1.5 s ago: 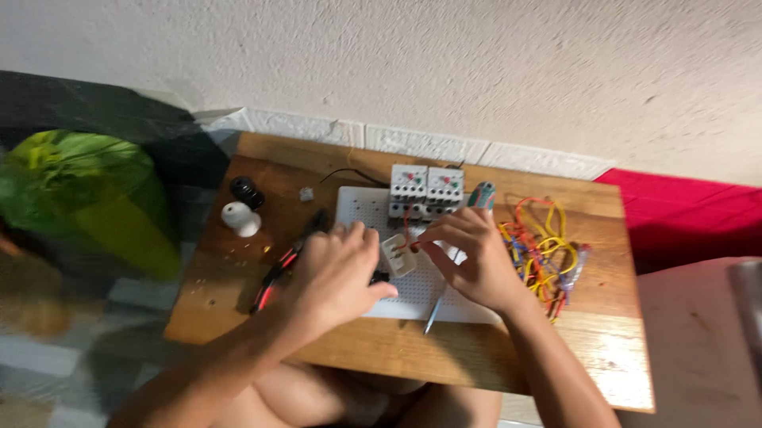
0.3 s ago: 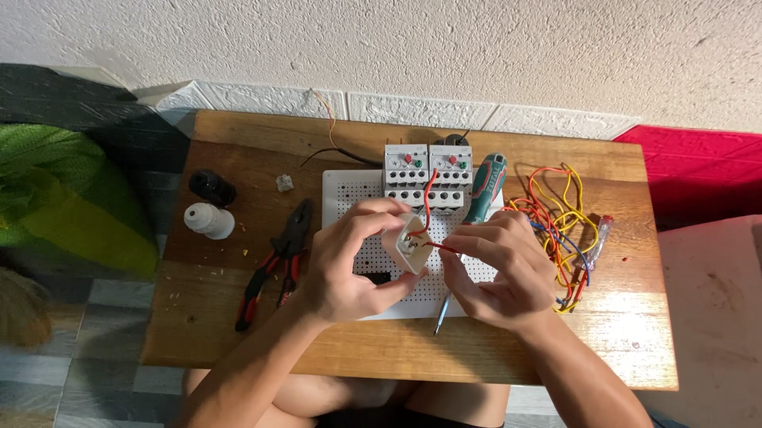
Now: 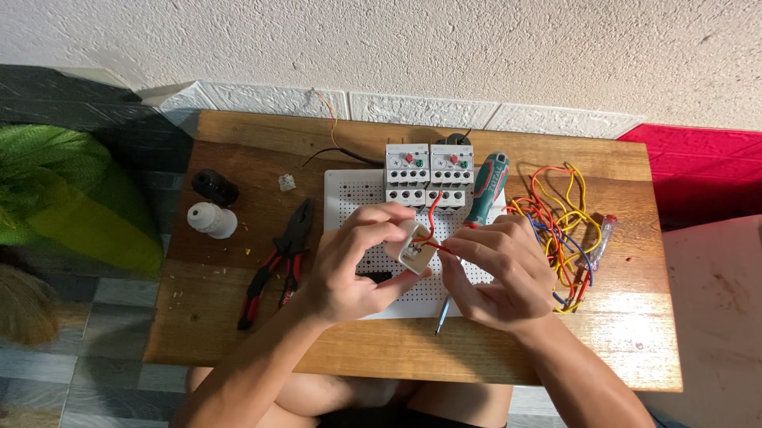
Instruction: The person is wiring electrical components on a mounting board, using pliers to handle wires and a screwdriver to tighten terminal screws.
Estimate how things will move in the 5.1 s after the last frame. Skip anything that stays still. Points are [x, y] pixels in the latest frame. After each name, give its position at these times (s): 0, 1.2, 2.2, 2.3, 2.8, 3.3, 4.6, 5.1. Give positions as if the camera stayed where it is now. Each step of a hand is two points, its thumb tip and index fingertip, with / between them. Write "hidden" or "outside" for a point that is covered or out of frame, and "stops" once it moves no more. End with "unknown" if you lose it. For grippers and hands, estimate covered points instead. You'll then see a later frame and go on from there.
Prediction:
small white switch box: [412, 247] [416, 243] [408, 264] [407, 265] [416, 266] [417, 281] [402, 255] [404, 254]
green-handled screwdriver: [475, 219] [475, 219] [475, 219] [475, 219] [475, 219] [475, 219] [475, 219] [540, 229]
short red wire: [438, 246] [433, 240] [427, 251] [426, 251] [433, 251] [437, 253] [412, 213] [413, 213]
left hand: [424, 264]/[407, 237] [430, 268]/[409, 230] [422, 297]/[422, 244] [424, 295]/[423, 246] [421, 290]/[425, 243] [428, 298]/[442, 272] [418, 271]/[422, 236] [420, 270]/[423, 237]
right hand: [450, 248]/[443, 247] [440, 241]/[434, 240] [440, 242]/[437, 230] [439, 240]/[433, 233] [447, 236]/[443, 219] [443, 247]/[434, 227] [476, 188]/[513, 143] [546, 175]/[588, 116]

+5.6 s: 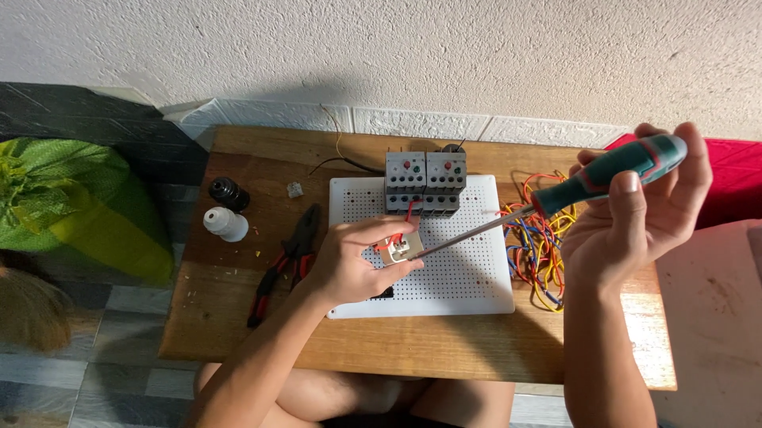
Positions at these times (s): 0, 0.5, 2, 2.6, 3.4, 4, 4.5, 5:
green-handled screwdriver: [554, 199] [564, 193] [566, 225] [568, 216] [516, 221] [519, 239] [541, 229] [532, 226]
short red wire: [410, 213] [412, 212] [403, 208] [410, 209] [390, 197] stops
left hand: [420, 264]/[414, 229] [421, 266]/[415, 231] [420, 257]/[411, 226] [420, 258]/[414, 231] [414, 249]/[402, 220] stops
right hand: [625, 174]/[687, 134] [639, 171]/[709, 136] [633, 238]/[732, 195] [657, 214]/[747, 170] [647, 171]/[691, 68] [670, 201]/[683, 90] [561, 233]/[664, 92] [659, 189]/[711, 71]

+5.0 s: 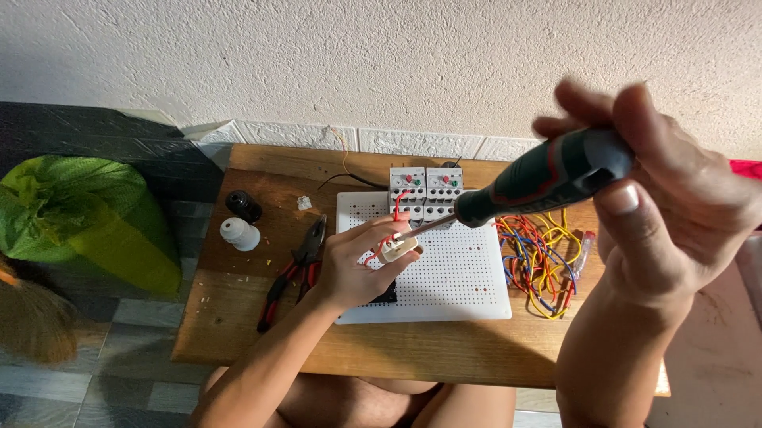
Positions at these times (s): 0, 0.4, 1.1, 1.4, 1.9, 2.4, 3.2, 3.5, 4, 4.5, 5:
right hand: [613, 187]/[639, 95] [546, 205]/[619, 115] [566, 168]/[624, 89] [638, 192]/[631, 94] [570, 176]/[631, 78] [637, 171]/[637, 85] [551, 219]/[597, 112] [591, 184]/[613, 93] [543, 190]/[600, 91] [586, 187]/[606, 112] [614, 173]/[612, 83]

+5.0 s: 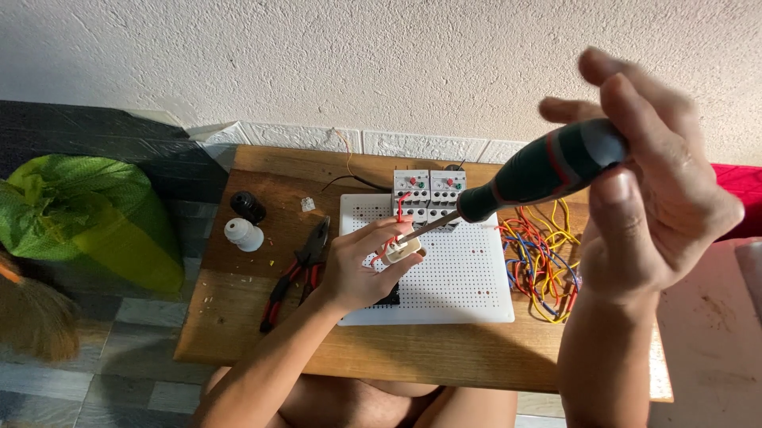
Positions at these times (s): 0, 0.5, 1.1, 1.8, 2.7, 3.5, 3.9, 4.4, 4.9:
right hand: [619, 177]/[617, 88] [571, 160]/[612, 91] [614, 170]/[629, 85] [608, 164]/[625, 73] [602, 187]/[611, 99] [581, 183]/[610, 84] [553, 147]/[624, 68] [571, 176]/[621, 69] [523, 177]/[634, 82]

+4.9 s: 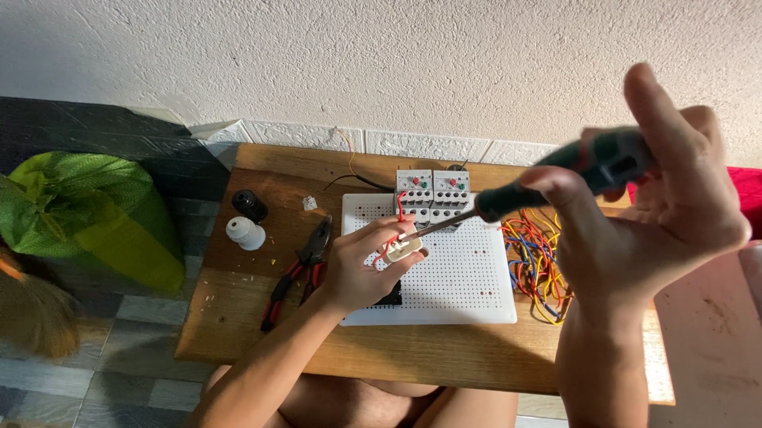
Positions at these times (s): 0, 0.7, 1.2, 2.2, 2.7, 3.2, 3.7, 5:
green-handled screwdriver: [514, 197] [501, 195] [500, 189] [513, 195] [516, 195] [532, 178] [497, 235] [527, 249]
short red wire: [400, 208] [398, 208] [396, 208] [399, 209] [397, 209] [401, 212] [422, 223] [441, 251]
left hand: [422, 255]/[412, 234] [422, 254]/[410, 228] [421, 254]/[409, 229] [422, 254]/[412, 236] [422, 254]/[409, 235] [418, 259]/[396, 215] [418, 261]/[417, 225] [420, 277]/[405, 241]
right hand: [528, 178]/[642, 83] [545, 176]/[639, 80] [568, 191]/[627, 69] [528, 166]/[633, 105] [533, 156]/[637, 106] [561, 143]/[622, 59] [452, 234]/[453, 207] [474, 254]/[475, 218]

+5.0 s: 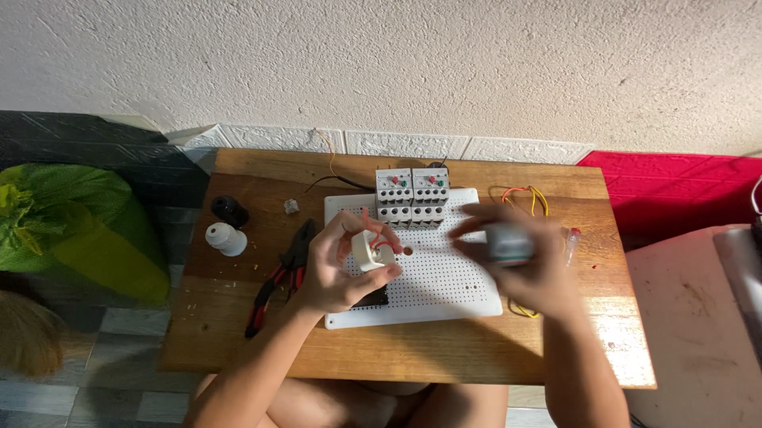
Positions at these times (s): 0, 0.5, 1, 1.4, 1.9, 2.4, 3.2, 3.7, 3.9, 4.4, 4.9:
small white switch box: [371, 251] [436, 277] [437, 290] [432, 292] [421, 284] [415, 287] [413, 284] stops
green-handled screwdriver: [506, 244] [670, 238] [660, 233] [681, 227] [632, 244] [492, 231] [472, 241] [462, 222] [458, 226] [454, 225] [449, 223]
short red wire: [423, 250] [478, 279] [471, 281] [464, 275] [452, 268] [447, 267] [429, 270] [445, 269] stops
left hand: [402, 276]/[386, 241] [445, 303]/[451, 249] [426, 297]/[441, 275] [423, 308]/[432, 280] [412, 300]/[421, 277] [405, 296]/[397, 301] [407, 295]/[415, 284] [404, 295]/[415, 275] [405, 296]/[413, 278] stops
right hand: [455, 251]/[455, 216] [603, 209]/[635, 190] [608, 201]/[632, 187] [627, 196]/[654, 184] [711, 238]/[651, 165] [514, 241]/[496, 185] [489, 252]/[473, 199] [445, 241]/[506, 140] [492, 220]/[493, 143] [490, 219]/[487, 139] [480, 213]/[477, 141]

